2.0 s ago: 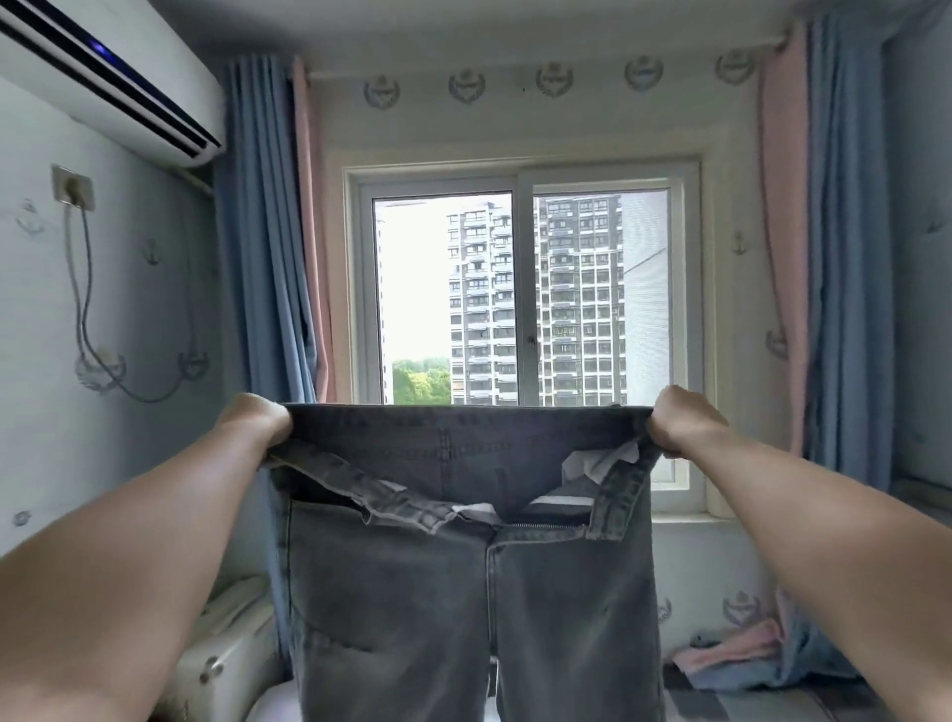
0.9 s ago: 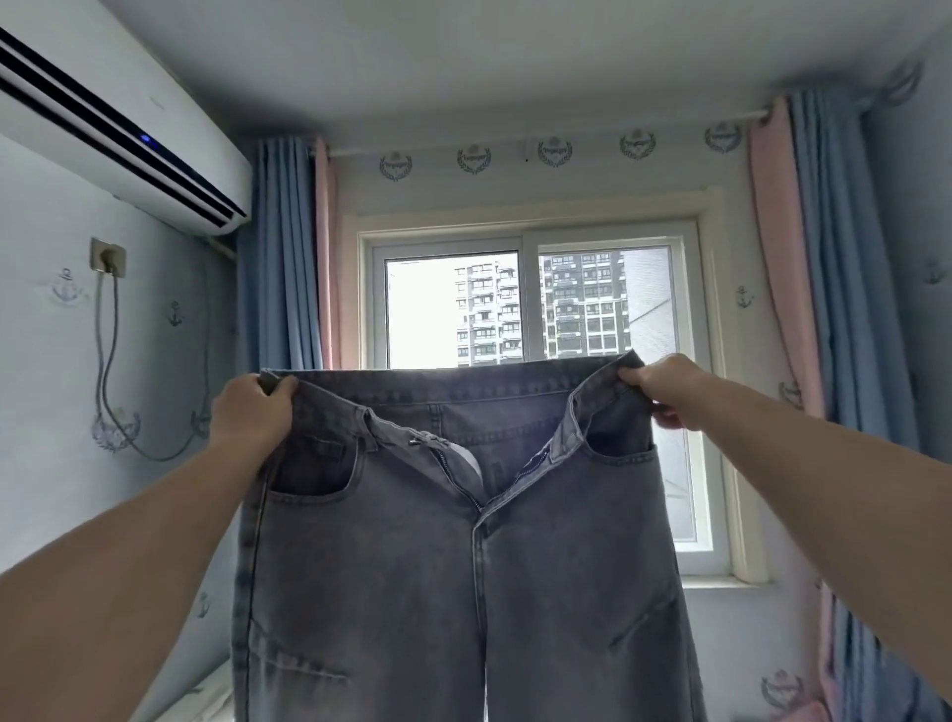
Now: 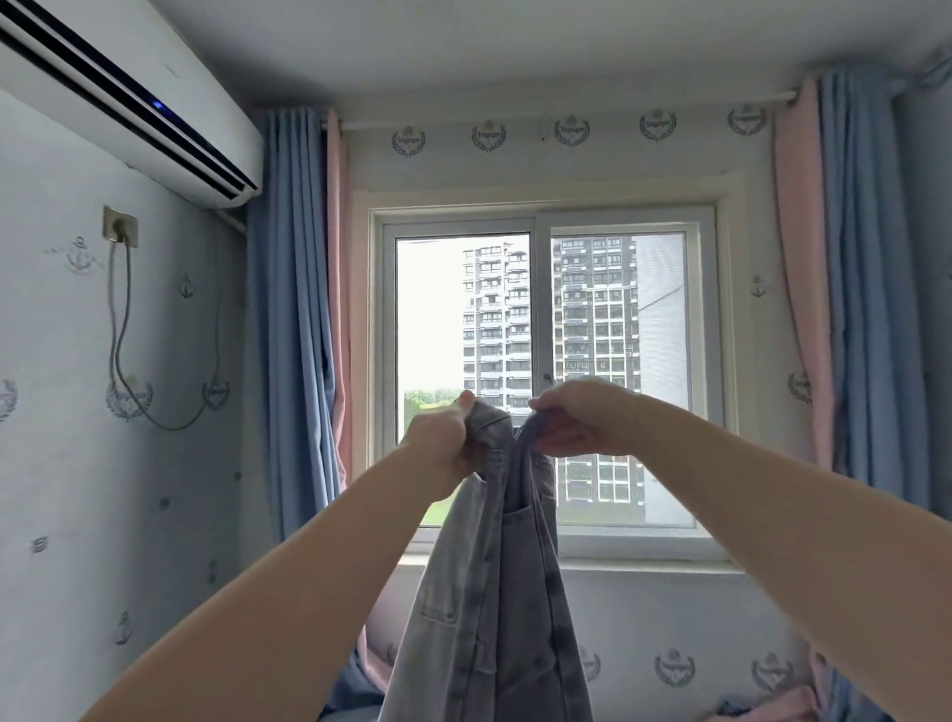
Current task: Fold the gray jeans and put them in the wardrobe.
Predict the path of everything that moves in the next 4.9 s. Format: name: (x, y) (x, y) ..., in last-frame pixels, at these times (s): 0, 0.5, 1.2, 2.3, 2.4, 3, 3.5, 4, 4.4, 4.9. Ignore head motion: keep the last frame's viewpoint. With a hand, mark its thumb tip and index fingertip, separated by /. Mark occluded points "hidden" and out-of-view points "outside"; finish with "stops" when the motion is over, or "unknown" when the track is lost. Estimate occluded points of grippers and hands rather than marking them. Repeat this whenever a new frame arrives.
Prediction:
gray jeans: (491, 595) (525, 580) (490, 542) outside outside outside outside outside outside outside
left hand: (472, 395)/(486, 415) (519, 452)/(507, 426) (417, 370)/(421, 367) unknown
right hand: (531, 413)/(529, 428) (489, 390)/(492, 407) (511, 432)/(509, 441) unknown

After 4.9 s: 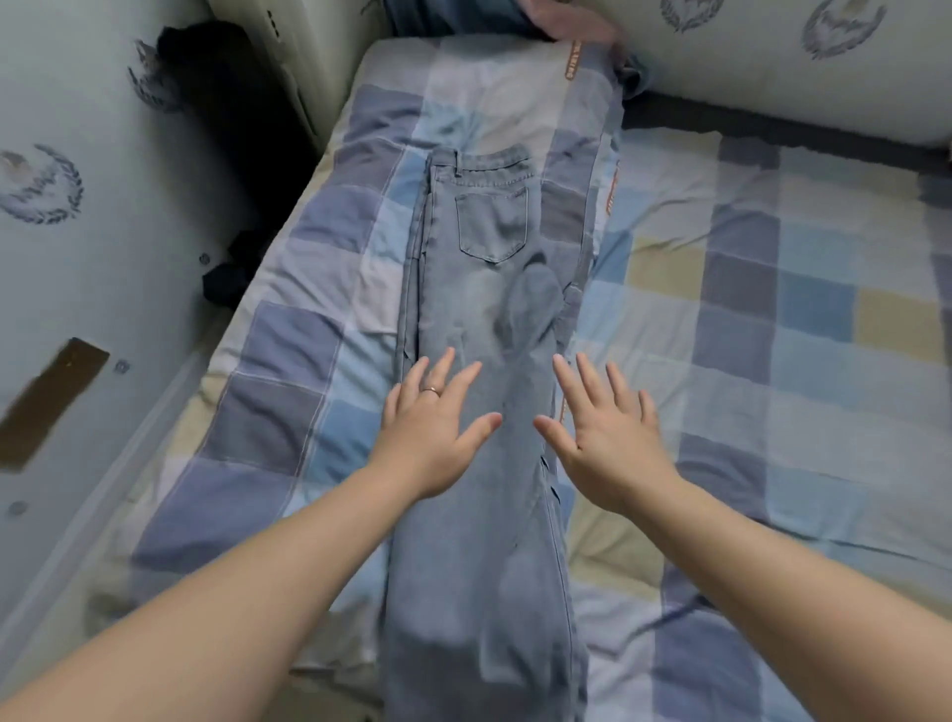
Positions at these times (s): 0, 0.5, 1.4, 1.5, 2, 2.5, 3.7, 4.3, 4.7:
gray jeans: (488, 417) (488, 417) (488, 489) (488, 490) (463, 474) (426, 583) outside (409, 533) (464, 452)
left hand: (497, 410)/(475, 358) (438, 678)/(405, 617) outside outside outside outside outside (290, 387)/(298, 406) (401, 291)/(413, 305)
right hand: (540, 411)/(559, 352) (552, 662)/(575, 597) outside/(537, 719) outside outside outside outside (522, 402)/(519, 420) (543, 296)/(538, 304)

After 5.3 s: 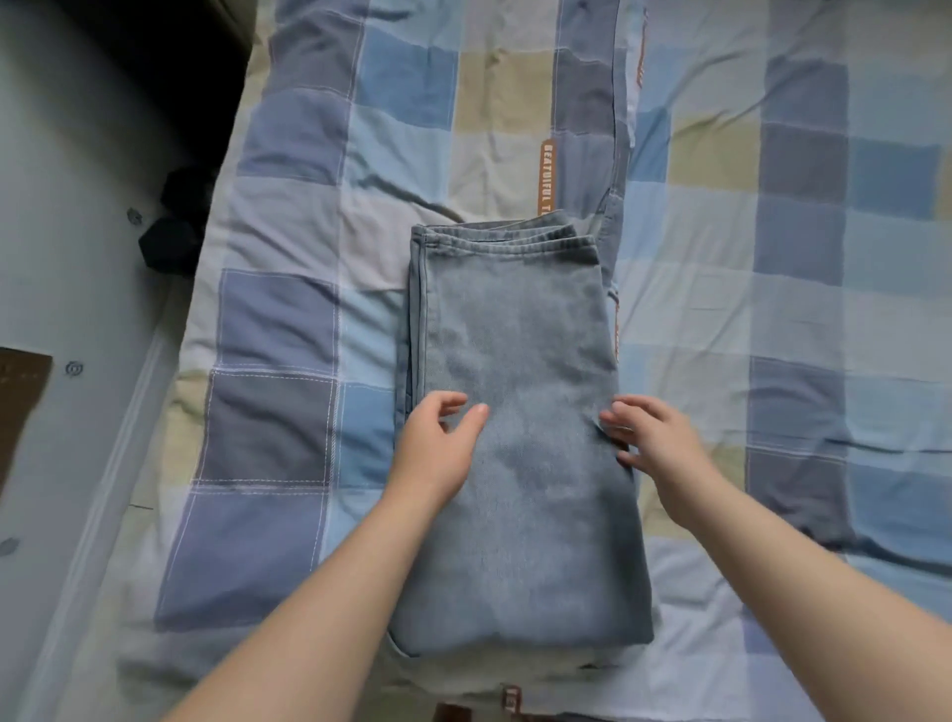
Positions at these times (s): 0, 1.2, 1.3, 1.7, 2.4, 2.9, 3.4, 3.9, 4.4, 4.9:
gray jeans: (524, 447) (519, 488) (520, 522) outside (514, 540) (495, 469) (487, 458) (506, 479) outside hidden
left hand: (484, 405)/(471, 404) (461, 631)/(428, 634) (452, 686)/(431, 688) outside (361, 452)/(382, 468) (442, 433)/(383, 388) (433, 454)/(377, 448) (441, 471)/(457, 480) outside unknown
right hand: (612, 408)/(607, 404) (616, 656)/(617, 645) (623, 713)/(624, 697) outside (625, 435)/(624, 459) (529, 389)/(534, 374) (560, 447)/(572, 443) (576, 436)/(570, 450) outside/(714, 680) unknown

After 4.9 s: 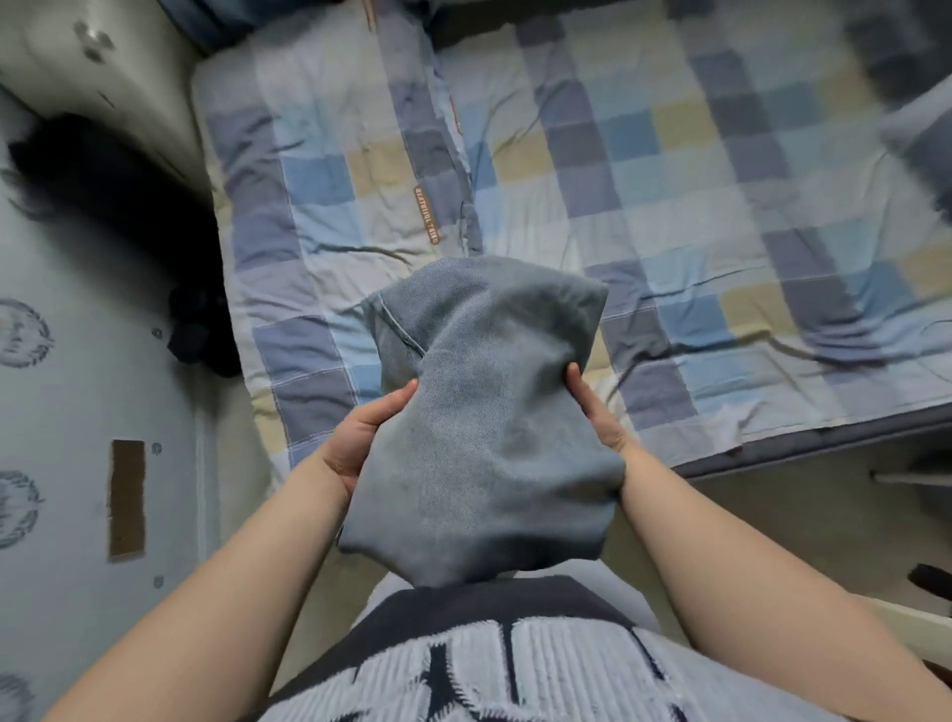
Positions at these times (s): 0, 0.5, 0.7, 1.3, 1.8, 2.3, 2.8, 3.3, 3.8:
gray jeans: (483, 420) (683, 482) (892, 656) outside hidden hidden hidden outside outside
left hand: (425, 406)/(454, 405) (605, 424)/(601, 421) (821, 544)/(782, 519) outside unknown
right hand: (552, 375)/(507, 385) (799, 524)/(771, 510) outside outside unknown

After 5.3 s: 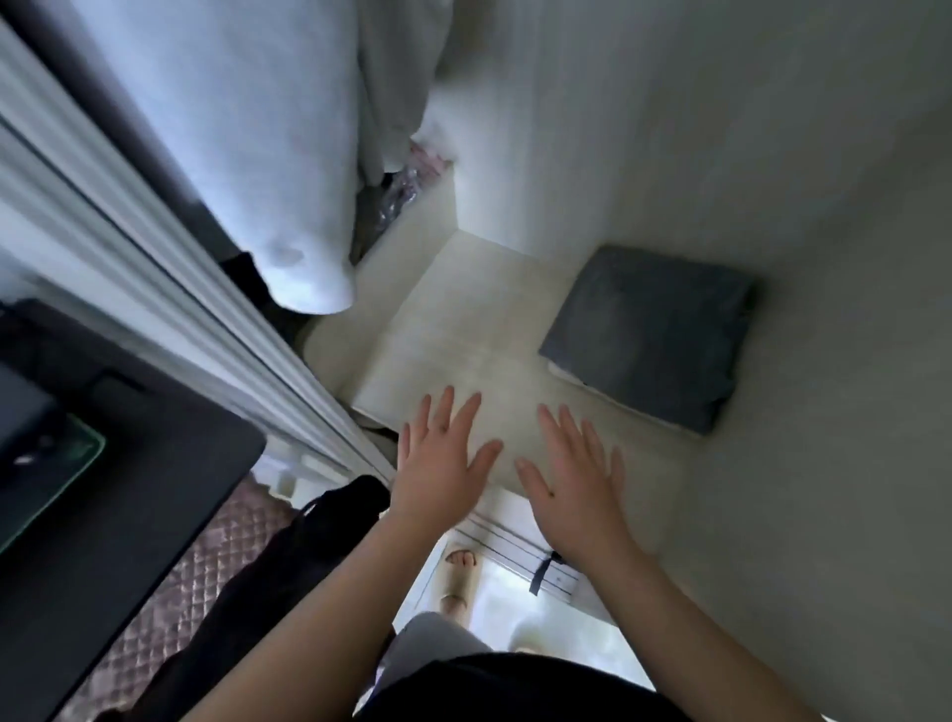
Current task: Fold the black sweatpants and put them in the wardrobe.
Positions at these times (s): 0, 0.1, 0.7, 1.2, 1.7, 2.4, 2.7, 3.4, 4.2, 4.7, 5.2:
black sweatpants with white drawstrings: (238, 618) (238, 618) (238, 618) outside outside outside outside hidden hidden hidden hidden
black garment with zipper: (345, 518) (345, 518) (308, 583) (237, 710) outside outside outside outside hidden hidden hidden
left hand: (499, 436)/(475, 389) (472, 469)/(447, 419) outside/(153, 692) outside/(110, 720) outside outside unknown
right hand: (525, 452)/(544, 400) (496, 486)/(510, 429) (293, 638)/(329, 520) (135, 683)/(146, 714) outside outside outside unknown

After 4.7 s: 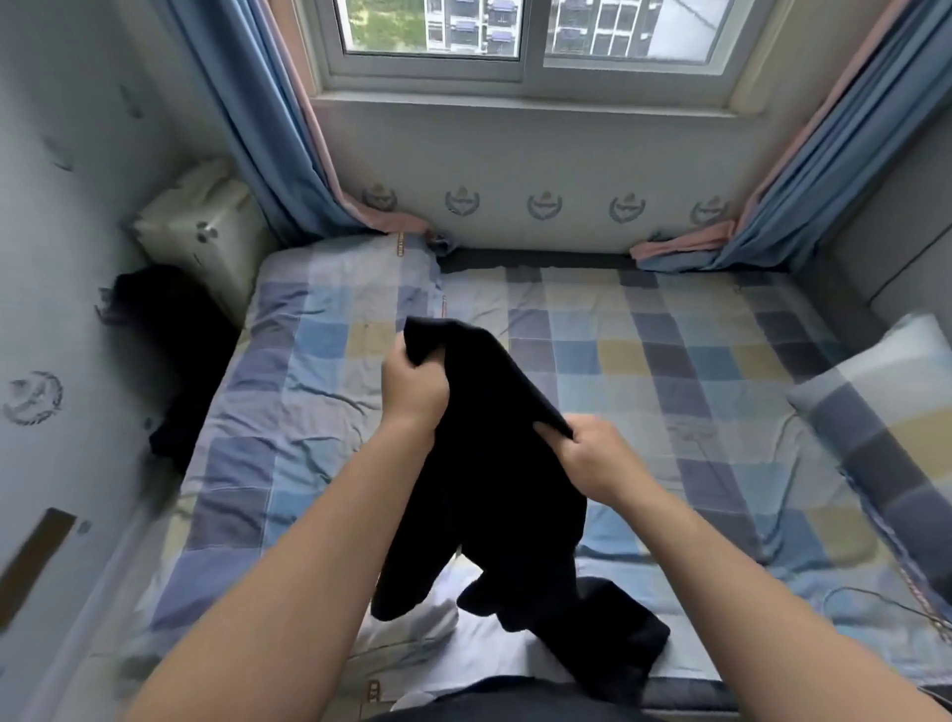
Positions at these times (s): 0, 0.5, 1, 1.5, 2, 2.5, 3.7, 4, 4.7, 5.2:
black sweatpants with white drawstrings: (498, 491) (553, 500) (537, 470) (547, 480) (526, 463) (507, 491) (537, 512) (521, 475) (523, 255) outside
left hand: (446, 348)/(442, 340) (553, 426)/(547, 402) (546, 334)/(561, 336) (549, 411)/(512, 380) (540, 386)/(540, 380) (517, 332)/(532, 378) (538, 401)/(545, 401) (466, 369)/(492, 355) (325, 74)/(340, 81) outside
right hand: (537, 428)/(560, 458) (553, 357)/(544, 369) (543, 476)/(552, 447) (606, 372)/(589, 381) (572, 352)/(577, 331) (547, 402)/(543, 405) (561, 415)/(557, 389) (599, 366)/(586, 351) (779, 40)/(746, 37) outside

